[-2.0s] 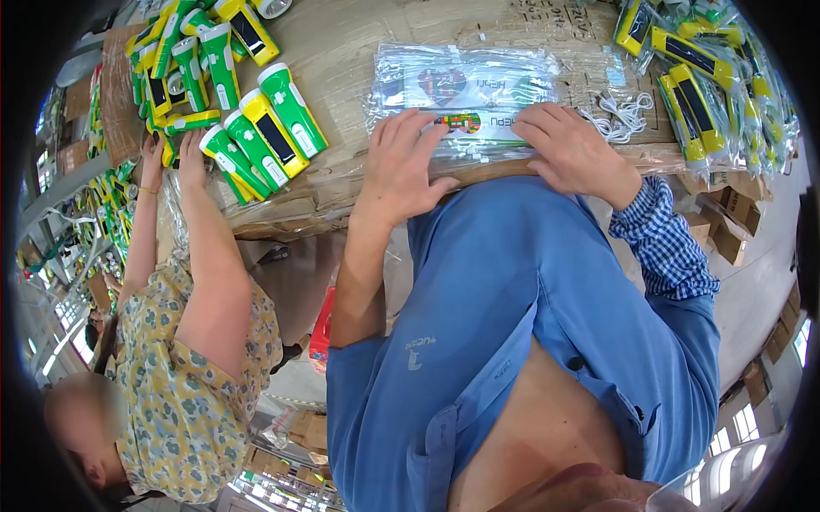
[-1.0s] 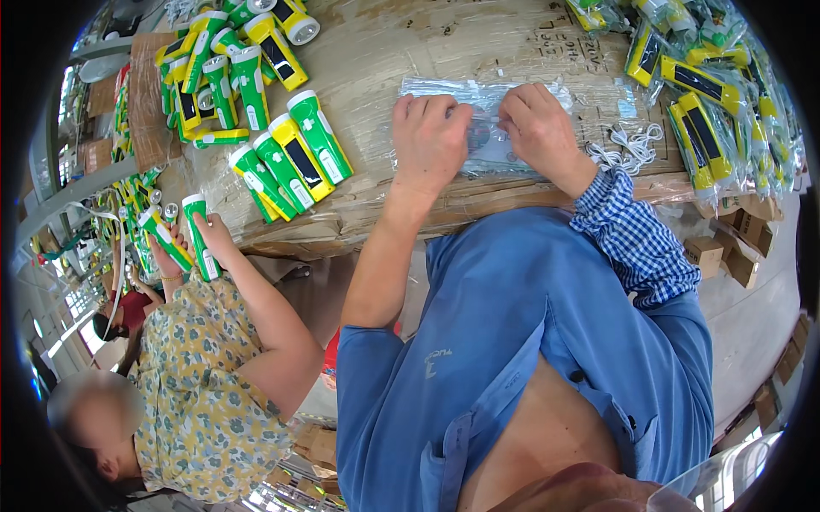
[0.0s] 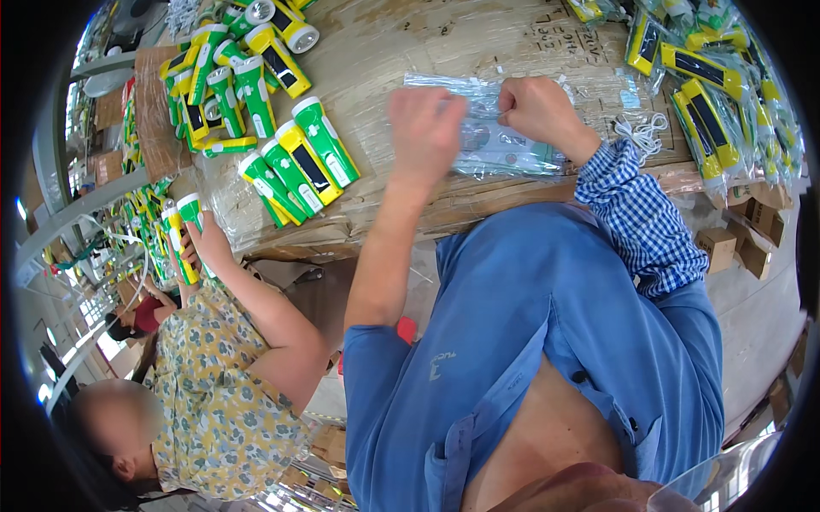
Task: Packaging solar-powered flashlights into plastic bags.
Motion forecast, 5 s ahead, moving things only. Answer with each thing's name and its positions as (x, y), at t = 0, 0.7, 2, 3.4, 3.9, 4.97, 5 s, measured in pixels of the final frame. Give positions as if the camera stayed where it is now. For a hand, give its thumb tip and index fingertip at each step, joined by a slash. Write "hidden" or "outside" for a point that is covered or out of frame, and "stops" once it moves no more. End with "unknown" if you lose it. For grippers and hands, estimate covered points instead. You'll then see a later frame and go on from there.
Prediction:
green and yellow solar flashlight: (327, 142) (327, 142) (530, 113) (502, 155) (497, 165) stops
clear printed plastic bag: (482, 125) (485, 126) (499, 153) (505, 149) (501, 156) (493, 162) (493, 159)
coiled white cable: hidden hidden hidden (640, 135) (517, 135) hidden hidden
left hand: (455, 114)/(456, 108) (469, 127)/(460, 124) (472, 131)/(473, 132) (489, 171)/(488, 145) (491, 189)/(492, 154) (439, 141)/(442, 138) (442, 138)/(447, 136)
right hand: (508, 114)/(503, 112) (509, 124)/(501, 116) (562, 105)/(546, 91) (658, 127)/(647, 114) (520, 134)/(520, 124) (543, 148)/(540, 142) (537, 152)/(534, 146)

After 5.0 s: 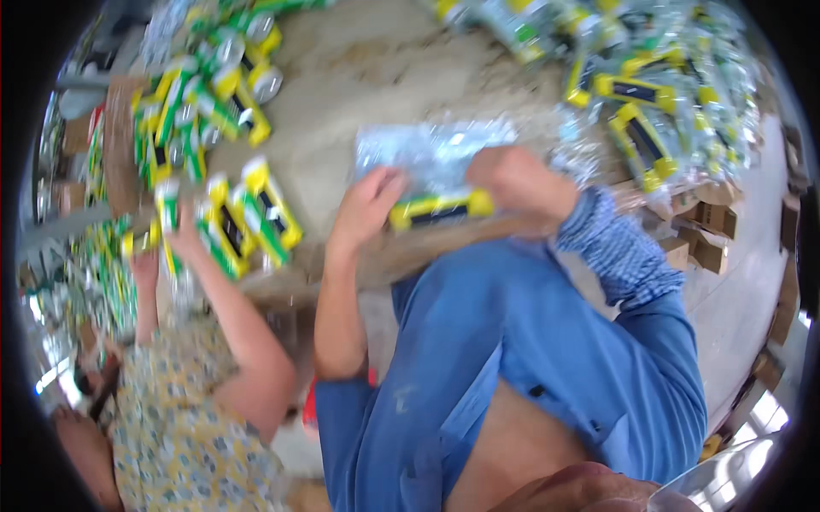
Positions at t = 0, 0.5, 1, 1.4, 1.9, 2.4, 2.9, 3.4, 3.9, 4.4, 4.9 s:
green and yellow solar flashlight: (443, 209) outside outside outside (696, 13) (695, 17) (694, 22) (693, 26) hidden hidden hidden
clear printed plastic bag: (443, 200) (621, 1) outside outside (699, 15) (697, 20) (696, 24) (694, 28) hidden hidden hidden
clear printed plastic bag: hidden hidden hidden hidden hidden (460, 171) (435, 165) (434, 160) (438, 168) (449, 169) (410, 191)
left hand: (395, 182)/(400, 181) (401, 174)/(404, 175) (403, 175)/(404, 174) (400, 178)/(401, 178) (402, 181)/(402, 181) (414, 178)/(407, 160) (419, 170)/(420, 161) (390, 163)/(392, 158) (439, 160)/(437, 162) (433, 171)/(432, 165) (453, 175)/(447, 148)
right hand: (484, 190)/(481, 185) (635, 9)/(628, 12) (700, 3)/outside (698, 36)/(713, 26) (684, 27)/(692, 14) (588, 54)/(585, 38) (454, 168)/(447, 145) (461, 162)/(456, 131) (461, 157)/(454, 130) (473, 163)/(473, 160) (300, 182)/(281, 186)

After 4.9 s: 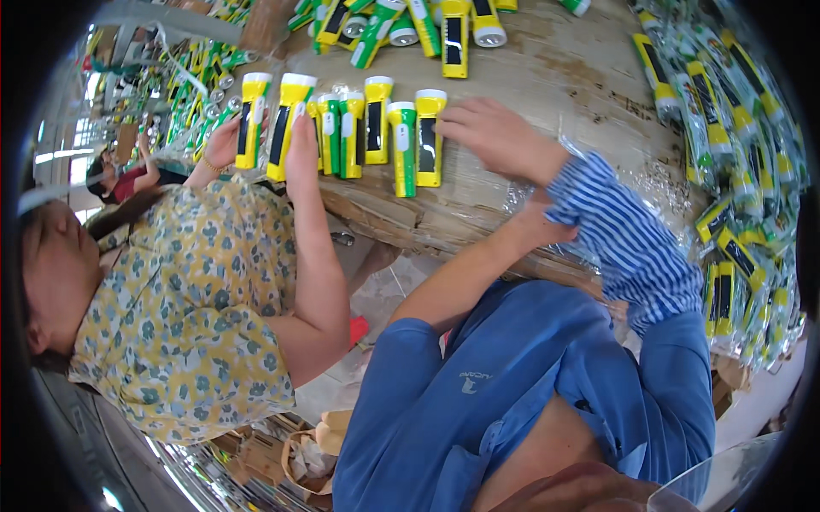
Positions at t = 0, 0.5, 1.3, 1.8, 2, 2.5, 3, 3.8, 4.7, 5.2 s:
green and yellow solar flashlight: (429, 138) (580, 138) (603, 225) (608, 250) (606, 251) (603, 260) (591, 255) (581, 259) hidden hidden
clear printed plastic bag: (545, 211) (592, 223) (600, 242) (611, 247) (611, 247) (607, 255) (593, 248) (586, 253) hidden hidden
coiled white cable: hidden hidden hidden hidden (667, 277) (610, 242) (590, 213) hidden hidden hidden
left hand: (587, 225)/(595, 200) (583, 210)/(583, 208) (604, 222)/(620, 190) (585, 246)/(608, 243) (590, 258)/(603, 241) (579, 270)/(599, 250) (550, 210)/(551, 204) (575, 205)/(568, 216) (580, 222)/(581, 204) (577, 210)/(582, 199)
right hand: (474, 138)/(455, 127) (615, 172)/(610, 139) (625, 260)/(627, 224) (666, 267)/(674, 245) (672, 282)/(678, 267) (631, 248)/(629, 243) (590, 217)/(594, 213) (616, 271)/(617, 258) (730, 210)/(741, 198) (610, 228)/(613, 207)

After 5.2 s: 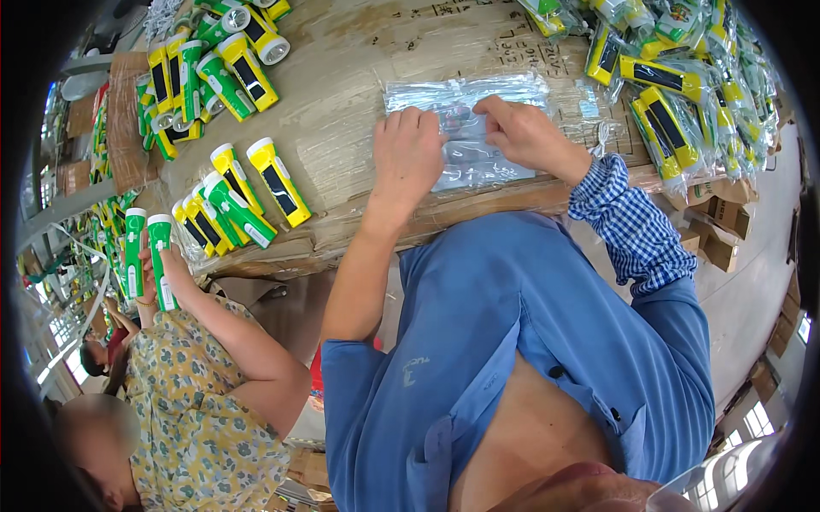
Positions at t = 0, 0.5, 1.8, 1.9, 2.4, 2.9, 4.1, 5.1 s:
green and yellow solar flashlight: (279, 182) (279, 182) (279, 182) (279, 182) (486, 90) (487, 146) (487, 169) (479, 175)
clear printed plastic bag: (469, 138) (460, 135) (458, 152) (460, 167) (484, 138) (482, 192) (488, 165) (477, 166)
coiled white cable: hidden hidden hidden hidden hidden hidden (536, 172) (482, 153)
left hand: (442, 141)/(438, 128) (434, 135)/(432, 129) (463, 151)/(454, 124) (464, 148)/(458, 117) (449, 149)/(448, 146) (457, 144)/(456, 132) (464, 177)/(511, 161) (427, 165)/(423, 148)
right hand: (488, 134)/(477, 113) (480, 127)/(473, 111) (345, 146)/(319, 149) (285, 156)/(260, 167) (522, 87)/(497, 62) (513, 120)/(487, 102) (535, 163)/(535, 158) (491, 143)/(486, 140)

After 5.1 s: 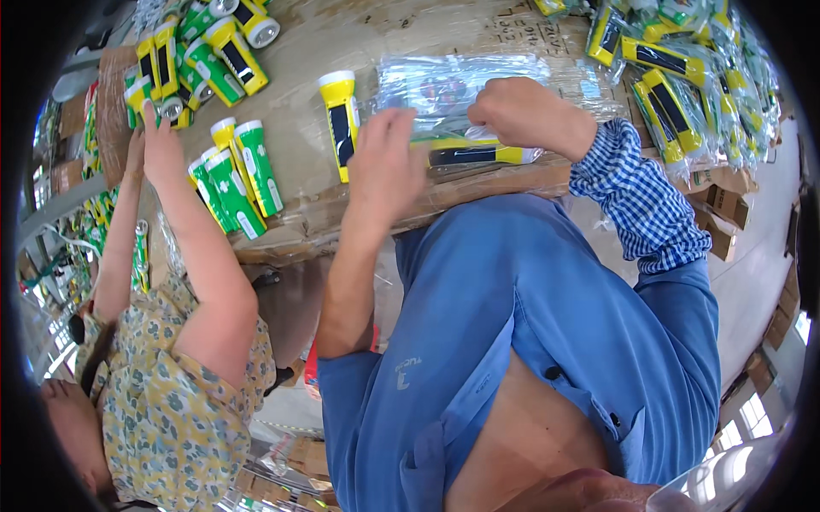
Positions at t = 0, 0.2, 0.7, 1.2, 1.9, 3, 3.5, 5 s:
green and yellow solar flashlight: (477, 154) (475, 153) (468, 152) (602, 63) hidden hidden hidden hidden
green and yellow solar flashlight: (342, 125) (342, 125) (342, 125) (342, 125) (342, 125) (342, 125) (342, 125) (313, 147)
clear printed plastic bag: (474, 145) (472, 144) (465, 144) (601, 57) hidden hidden hidden hidden
clear printed plastic bag: hidden hidden hidden hidden (481, 103) (460, 121) (455, 119) (454, 128)
left hand: (422, 144)/(417, 126) (409, 138)/(409, 132) (404, 134)/(402, 131) (396, 98)/(401, 101) (440, 105)/(433, 84) (434, 106)/(418, 89) (404, 95)/(402, 86) (445, 104)/(443, 78)
right hand: (489, 121)/(484, 118) (477, 125)/(473, 122) (443, 134)/(447, 126) (675, 79)/(667, 77) (543, 65)/(542, 39) (458, 98)/(446, 78) (455, 91)/(449, 72) (345, 100)/(317, 102)

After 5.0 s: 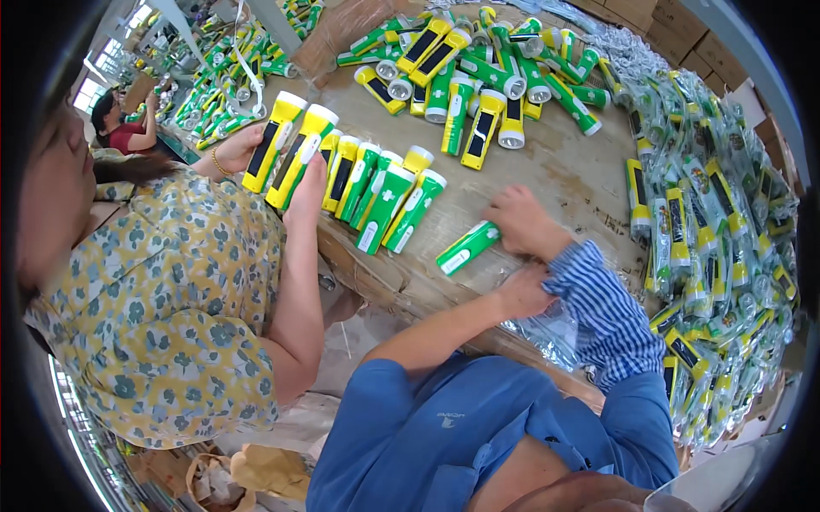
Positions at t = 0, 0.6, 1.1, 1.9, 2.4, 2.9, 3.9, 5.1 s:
green and yellow solar flashlight: (470, 246) (596, 317) (574, 311) (570, 333) (554, 340) (551, 336) (544, 320) (790, 300)
clear printed plastic bag: (545, 314) (572, 335) (564, 331) (566, 334) (552, 334) (548, 333) (542, 314) (791, 302)
coiled white cable: hidden (601, 371) (601, 371) (610, 355) (559, 315) hidden hidden hidden
left hand: (553, 296)/(566, 280) (565, 306)/(571, 305) (555, 310)/(587, 299) (552, 333)/(566, 328) (531, 296)/(533, 292) (520, 289)/(517, 287) (514, 264)/(514, 267) (515, 266)/(511, 263)
right hand: (505, 235)/(490, 217) (621, 303)/(610, 308) (589, 336)/(594, 310) (613, 360)/(617, 355) (562, 318)/(559, 316) (560, 320)/(563, 318) (570, 329)/(575, 328) (790, 319)/(789, 316)

